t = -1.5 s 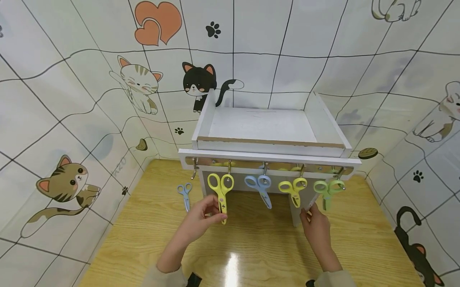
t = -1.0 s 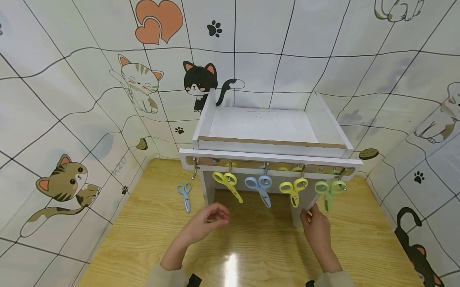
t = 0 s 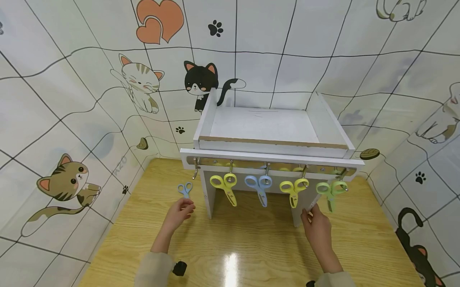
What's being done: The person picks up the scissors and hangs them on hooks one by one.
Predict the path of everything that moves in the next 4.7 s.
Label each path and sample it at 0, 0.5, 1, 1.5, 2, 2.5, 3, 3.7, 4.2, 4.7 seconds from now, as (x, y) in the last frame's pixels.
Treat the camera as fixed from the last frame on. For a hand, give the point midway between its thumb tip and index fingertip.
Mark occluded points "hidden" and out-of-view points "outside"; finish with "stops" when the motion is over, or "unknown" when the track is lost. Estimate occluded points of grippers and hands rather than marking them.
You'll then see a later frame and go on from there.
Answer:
light blue scissors: (186, 192) (186, 193) (186, 193) (195, 196) (195, 199) (179, 182) (173, 175) (181, 187) (191, 188) (194, 186)
left hand: (196, 205) (191, 208) (189, 208) (190, 214) (193, 216) (190, 201) (189, 196) (196, 209) (201, 210) (204, 210)

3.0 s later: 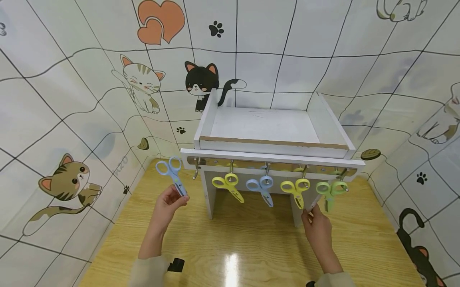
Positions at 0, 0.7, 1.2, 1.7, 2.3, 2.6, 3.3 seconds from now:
light blue scissors: (174, 175) (182, 187) (191, 188) (194, 186) (197, 183) stops
left hand: (190, 196) (196, 209) (202, 210) (205, 210) (195, 195) (183, 174) unknown

